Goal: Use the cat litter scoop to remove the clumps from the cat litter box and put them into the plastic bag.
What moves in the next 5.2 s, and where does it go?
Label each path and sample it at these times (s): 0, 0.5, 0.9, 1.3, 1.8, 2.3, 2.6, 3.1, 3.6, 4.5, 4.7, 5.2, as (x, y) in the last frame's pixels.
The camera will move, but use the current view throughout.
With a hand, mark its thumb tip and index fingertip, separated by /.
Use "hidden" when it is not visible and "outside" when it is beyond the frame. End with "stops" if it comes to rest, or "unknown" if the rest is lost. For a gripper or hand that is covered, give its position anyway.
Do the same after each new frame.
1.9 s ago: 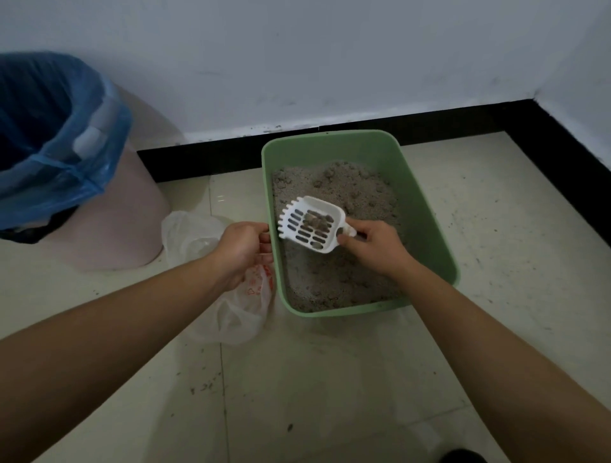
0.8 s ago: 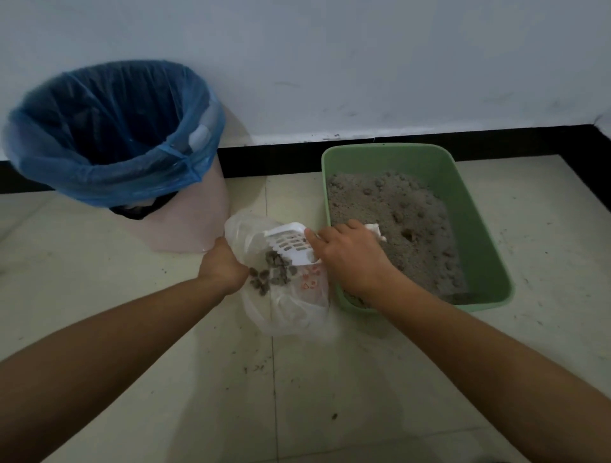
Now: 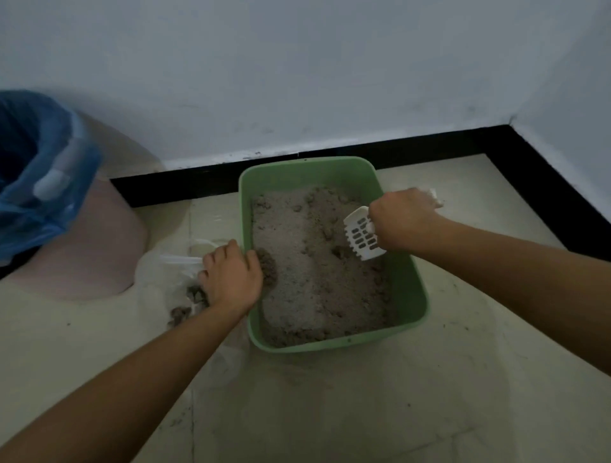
white slotted litter scoop: (366, 232) (350, 239) (320, 258) (304, 245) (290, 275) (292, 270) (290, 276) (292, 266) (229, 250) (290, 234) (335, 251) (314, 185)
left hand: (249, 250)/(231, 241) (245, 254)/(238, 241) (243, 254)/(245, 244) (241, 253)/(246, 245) (241, 254)/(245, 245) (240, 255)/(243, 245) (239, 255)/(243, 245) (240, 254)/(243, 245) (179, 319)/(158, 282) (213, 261)/(208, 255) (252, 269)/(253, 276) (248, 272)/(253, 283)
right hand: (383, 232)/(385, 221) (362, 232)/(364, 229) (327, 257)/(326, 259) (322, 252)/(319, 239) (318, 277)/(311, 260) (320, 273)/(312, 256) (318, 277)/(310, 258) (321, 269)/(311, 251) (256, 245)/(252, 236) (311, 229)/(317, 231) (357, 243)/(359, 238) (342, 198)/(334, 173)

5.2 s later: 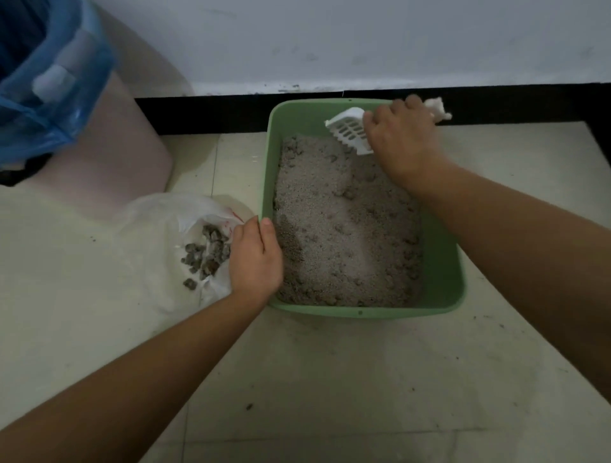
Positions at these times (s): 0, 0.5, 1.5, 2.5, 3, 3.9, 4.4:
white slotted litter scoop: (354, 131) (366, 189) (314, 244) (374, 246) (335, 275) (318, 251) (308, 227)
left hand: (263, 220)/(267, 233) (259, 221)/(268, 234) (243, 216)/(263, 219) (247, 217)/(267, 224) (247, 216)/(257, 214) (237, 218)/(269, 220) (236, 218)/(267, 218)
right hand: (385, 151)/(381, 118) (387, 187)/(382, 175) (344, 252)/(333, 233) (388, 226)/(380, 217) (356, 277)/(350, 271) (352, 266)/(342, 244) (341, 247)/(335, 224)

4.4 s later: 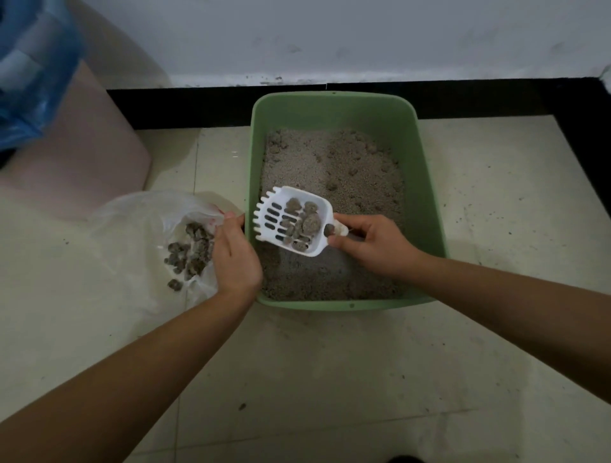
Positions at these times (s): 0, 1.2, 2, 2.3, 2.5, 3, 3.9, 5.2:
white slotted litter scoop: (297, 221) (197, 194) (329, 155) (377, 166) (360, 158) (350, 222) (302, 220) (300, 218)
left hand: (223, 214)/(255, 214) (100, 225)/(57, 210) (198, 210)/(193, 195) (250, 209)/(256, 222) (248, 210)/(254, 229) (240, 209)/(255, 221) (226, 208)/(250, 213) (224, 207)/(248, 213)
right hand: (330, 240)/(323, 218) (222, 193)/(224, 183) (354, 149)/(363, 146) (405, 170)/(406, 154) (389, 170)/(379, 143) (373, 215)/(363, 197) (324, 231)/(320, 217) (326, 234)/(323, 225)

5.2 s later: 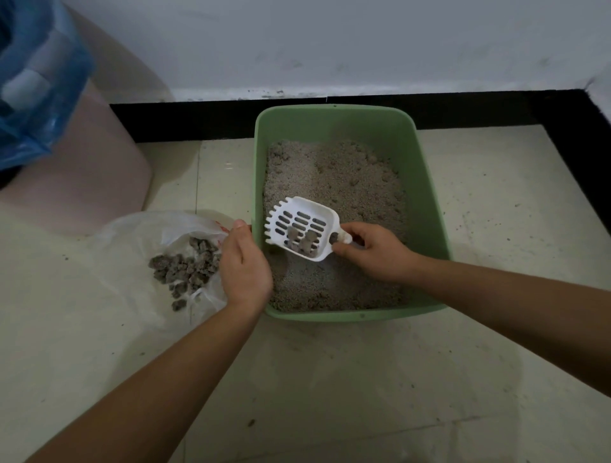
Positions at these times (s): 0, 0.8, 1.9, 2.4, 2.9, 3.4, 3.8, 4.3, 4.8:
white slotted litter scoop: (305, 229) (241, 199) (320, 138) (293, 149) (312, 205) (377, 198) (369, 212) (342, 267) (320, 261)
left hand: (234, 221)/(254, 225) (144, 244)/(126, 221) (257, 194)/(251, 195) (252, 199)/(258, 203) (245, 205)/(260, 230) (247, 222)/(259, 244) (246, 222)/(258, 243) (245, 223)/(259, 243) (242, 218)/(255, 243)
right hand: (333, 245)/(328, 236) (270, 205)/(273, 195) (352, 151)/(346, 119) (340, 164)/(315, 139) (366, 193)/(330, 179) (406, 207)/(392, 183) (388, 201)/(374, 180) (354, 261)/(347, 252) (346, 253)/(336, 239)

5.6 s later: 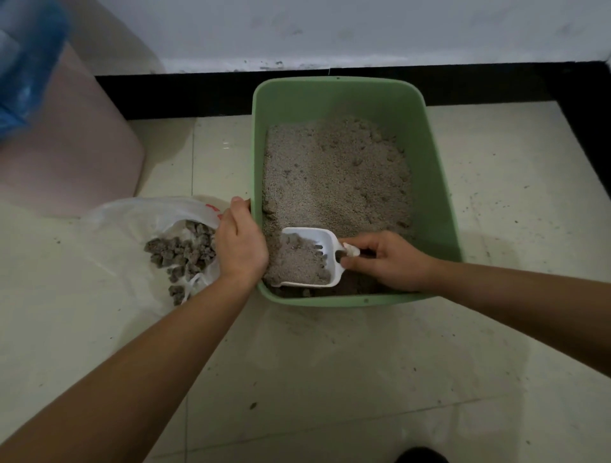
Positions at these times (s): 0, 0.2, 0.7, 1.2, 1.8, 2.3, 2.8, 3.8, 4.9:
white slotted litter scoop: (310, 257) (310, 229) (303, 223) (299, 195) (165, 232) (252, 126) (397, 98) (360, 141) (414, 228)
left hand: (234, 193)/(255, 208) (234, 194)/(254, 205) (231, 196)/(261, 217) (226, 198)/(257, 202) (120, 274)/(72, 258) (167, 224)/(127, 196) (287, 206)/(243, 184) stops
right hand: (341, 261)/(329, 247) (345, 237)/(334, 223) (339, 231)/(330, 222) (333, 205)/(322, 189) (220, 224)/(181, 205) (282, 131)/(283, 113) (446, 127)/(431, 81) (393, 139)/(371, 126) (430, 215)/(420, 196)

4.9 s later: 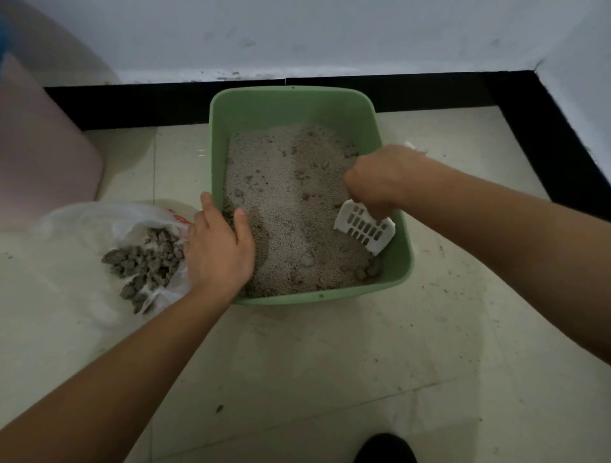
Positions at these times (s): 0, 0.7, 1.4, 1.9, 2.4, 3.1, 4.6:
white slotted litter scoop: (366, 226) (354, 250) (290, 262) (275, 260) (274, 258) (262, 240) (153, 232)
left hand: (240, 208)/(202, 192) (235, 205)/(203, 191) (217, 201)/(203, 191) (188, 204)/(205, 196) (192, 212)/(209, 197) (203, 208)/(221, 205) (90, 273)/(18, 262)
right hand: (378, 213)/(370, 196) (364, 241)/(362, 231) (312, 263)/(302, 245) (304, 260)/(294, 242) (302, 259)/(293, 238) (294, 243)/(285, 219) (173, 226)/(170, 210)

